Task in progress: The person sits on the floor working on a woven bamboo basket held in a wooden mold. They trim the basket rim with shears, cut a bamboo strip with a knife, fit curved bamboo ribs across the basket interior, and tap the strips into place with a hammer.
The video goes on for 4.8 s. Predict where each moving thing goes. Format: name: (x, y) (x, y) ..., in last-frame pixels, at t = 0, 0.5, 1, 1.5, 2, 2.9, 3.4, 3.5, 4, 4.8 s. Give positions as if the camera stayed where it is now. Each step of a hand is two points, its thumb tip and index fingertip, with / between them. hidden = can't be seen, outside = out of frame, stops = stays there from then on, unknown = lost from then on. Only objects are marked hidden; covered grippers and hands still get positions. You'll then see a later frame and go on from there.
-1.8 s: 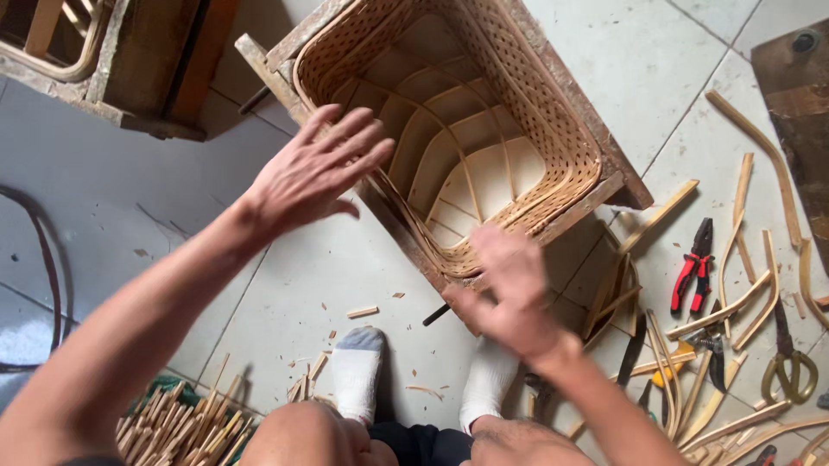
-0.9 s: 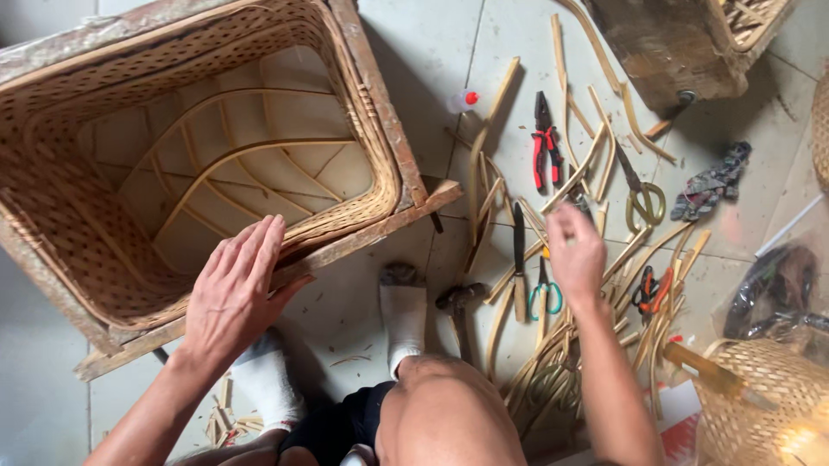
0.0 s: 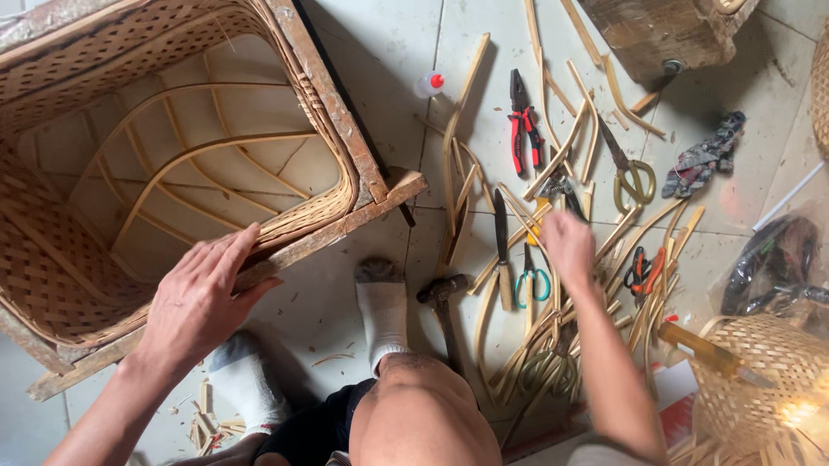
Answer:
woven bamboo basket in wooden mold: (168, 166) (148, 161) (152, 139) (147, 128) stops
teal-handled shears: (531, 277) (531, 277) (535, 281) (620, 216) (318, 198) (303, 204) (269, 209) (269, 209) (261, 206) (250, 214)
left hand: (272, 284)/(250, 224) (289, 265)/(270, 227) (235, 295)/(199, 252) (232, 285)/(201, 244) (226, 270)/(198, 237) (228, 272)/(197, 232) (226, 272)/(197, 233) (228, 272)/(199, 233) (204, 307)/(160, 282) (197, 303)/(154, 277)
right hand: (546, 215)/(543, 216) (511, 279)/(533, 267) (528, 272)/(541, 266) (600, 213)/(615, 212) (336, 221)/(341, 177) (318, 226)/(339, 190) (294, 235)/(303, 189) (296, 235)/(307, 190) (294, 233)/(286, 181) (277, 240)/(295, 194)

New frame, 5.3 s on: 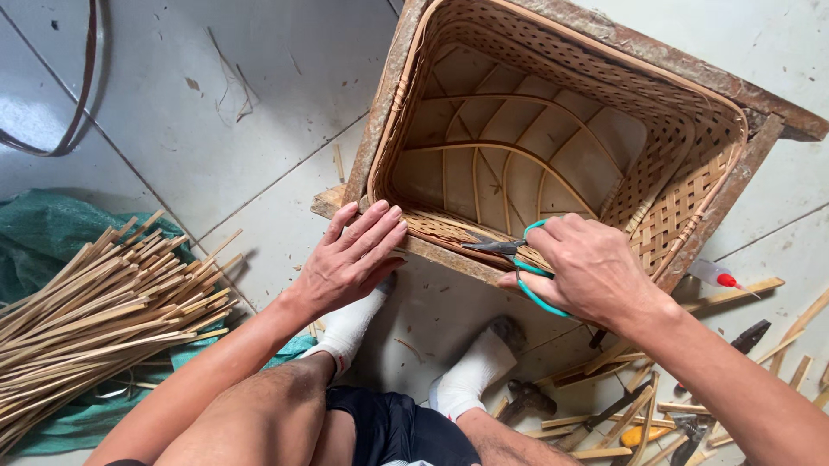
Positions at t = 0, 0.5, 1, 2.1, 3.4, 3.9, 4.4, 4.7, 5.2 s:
woven bamboo basket in wooden mold: (544, 145) (544, 145) (544, 145) (544, 145) (545, 148) (544, 163) (552, 158) (569, 140) (576, 174)
teal-handled shears: (517, 254) (509, 254) (506, 251) (487, 250) (531, 188) (605, 367) (648, 327) (713, 288) (522, 355)
left hand: (396, 261)/(403, 222) (397, 258)/(404, 221) (396, 251)/(405, 221) (376, 243)/(355, 183) (423, 152)/(376, 82) (410, 183)/(391, 103) (412, 256)/(395, 185) (393, 216)/(431, 156) (427, 258)/(442, 222)
right hand: (506, 284)/(541, 251) (502, 285)/(536, 257) (497, 282)/(530, 244) (472, 279)/(512, 248) (498, 209)/(547, 197) (593, 357)/(579, 354) (657, 305)/(642, 311) (713, 265)/(695, 262) (503, 367)/(540, 361)

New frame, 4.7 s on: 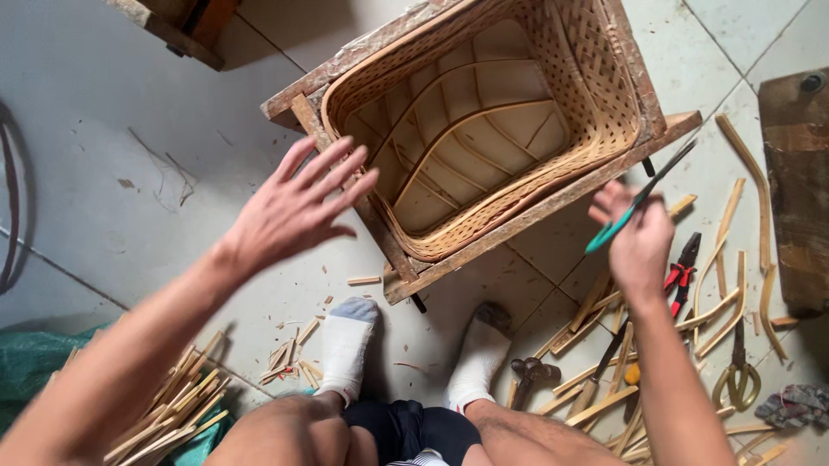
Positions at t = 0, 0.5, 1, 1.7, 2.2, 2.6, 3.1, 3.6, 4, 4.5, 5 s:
woven bamboo basket in wooden mold: (482, 129) (491, 151) (508, 164) (508, 164) (508, 164) (508, 164) (508, 164) (508, 164) (508, 164) (508, 171) (511, 163)
teal-handled shears: (632, 210) (504, 321) (532, 330) (531, 328) (530, 326) (527, 327) (527, 332) (512, 318) (513, 318) (506, 329) (499, 318)
left hand: (353, 238)/(368, 174) (396, 265)/(397, 228) (435, 291)/(456, 255) (437, 292)/(458, 262) (437, 295)/(461, 260) (438, 295)/(459, 263) (438, 290)/(461, 261) (437, 287)/(463, 254) (436, 287)/(459, 257) (408, 284)/(425, 248) (394, 277)/(410, 247)
right hand: (624, 191)/(612, 195) (492, 337)/(521, 320) (518, 343)/(552, 334) (519, 345)/(556, 338) (514, 345)/(556, 339) (509, 337)/(549, 336) (506, 349)/(548, 338) (491, 333)/(536, 329) (491, 335)/(537, 331) (484, 334)/(527, 342) (473, 333)/(523, 330)

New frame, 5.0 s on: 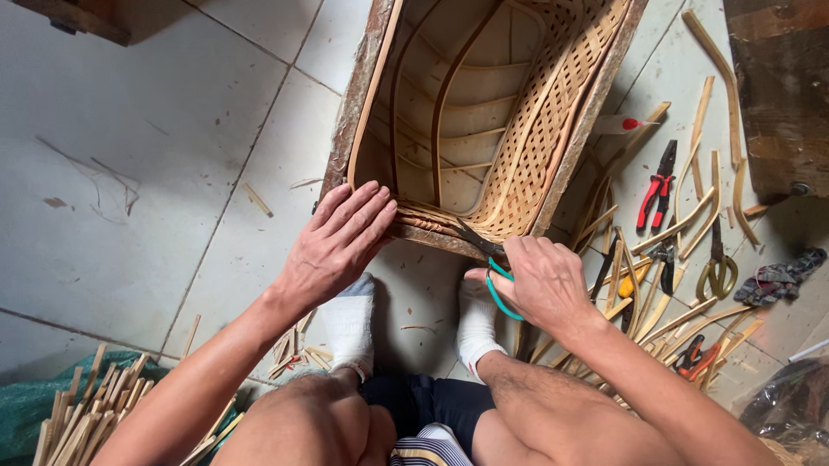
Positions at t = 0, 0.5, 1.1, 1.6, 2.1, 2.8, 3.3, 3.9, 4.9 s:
woven bamboo basket in wooden mold: (482, 96) (482, 96) (482, 96) (482, 96) (482, 96) (482, 96) (486, 67) (475, 53) (485, 66)
teal-handled shears: (495, 256) (502, 246) (479, 241) (476, 231) (460, 232) (451, 224) (466, 216) (462, 234) (640, 246)
left hand: (382, 237)/(392, 202) (379, 231)/(384, 197) (372, 228)/(381, 197) (370, 224)/(378, 193) (368, 224)/(378, 194) (369, 228)/(365, 182) (372, 230)/(369, 180) (380, 225)/(381, 192) (398, 226)/(402, 203)
right hand: (473, 277)/(520, 263) (486, 272)/(527, 250) (465, 268)/(507, 249) (463, 265)/(501, 236) (447, 258)/(487, 234) (437, 256)/(471, 223) (451, 240)/(481, 223) (432, 249)/(477, 239) (613, 250)/(634, 267)

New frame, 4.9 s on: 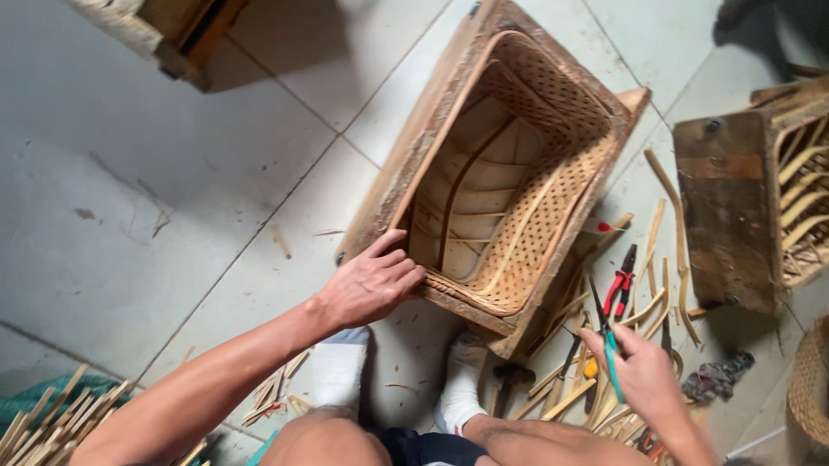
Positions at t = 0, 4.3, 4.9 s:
woven bamboo basket in wooden mold: (505, 179) (502, 208) (502, 208)
teal-handled shears: (607, 337) (551, 364) (551, 364)
long bent bamboo rim strip: hidden outside (602, 434)
left hand: (410, 291)/(417, 272) (40, 191)/(26, 139) (355, 244)/(368, 222)

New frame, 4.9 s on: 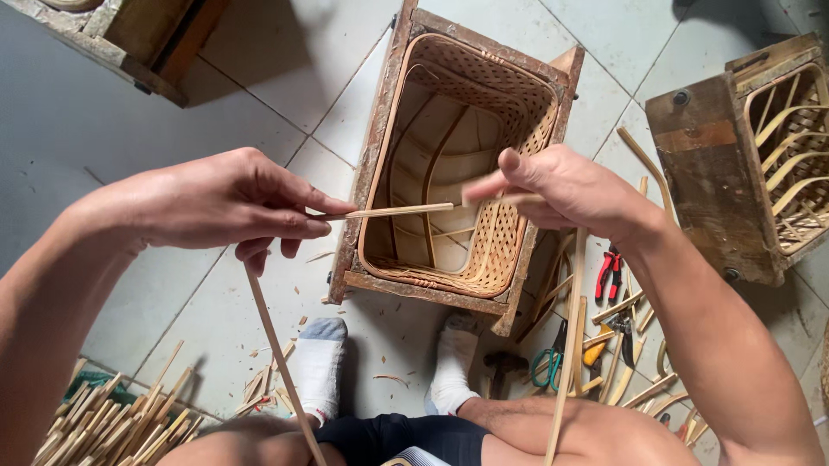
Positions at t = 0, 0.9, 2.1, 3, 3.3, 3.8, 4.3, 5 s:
long bent bamboo rim strip: (560, 388) (444, 281) (431, 293) (409, 321) (407, 322) (418, 329) (431, 330) (428, 332)
left hand: (307, 216)/(326, 200) (421, 121)/(433, 64) (392, 286)/(351, 284) (478, 339)/(473, 332) (478, 341)/(472, 335) (491, 344)/(483, 346) (493, 90)/(493, 76) (461, 115)/(459, 120)
right hand: (524, 150)/(488, 173) (561, 179)/(596, 148) (505, 184)/(530, 146) (489, 206)/(512, 172) (488, 209)/(511, 174) (500, 209)/(520, 174) (496, 217)/(513, 179) (492, 161)/(554, 135)

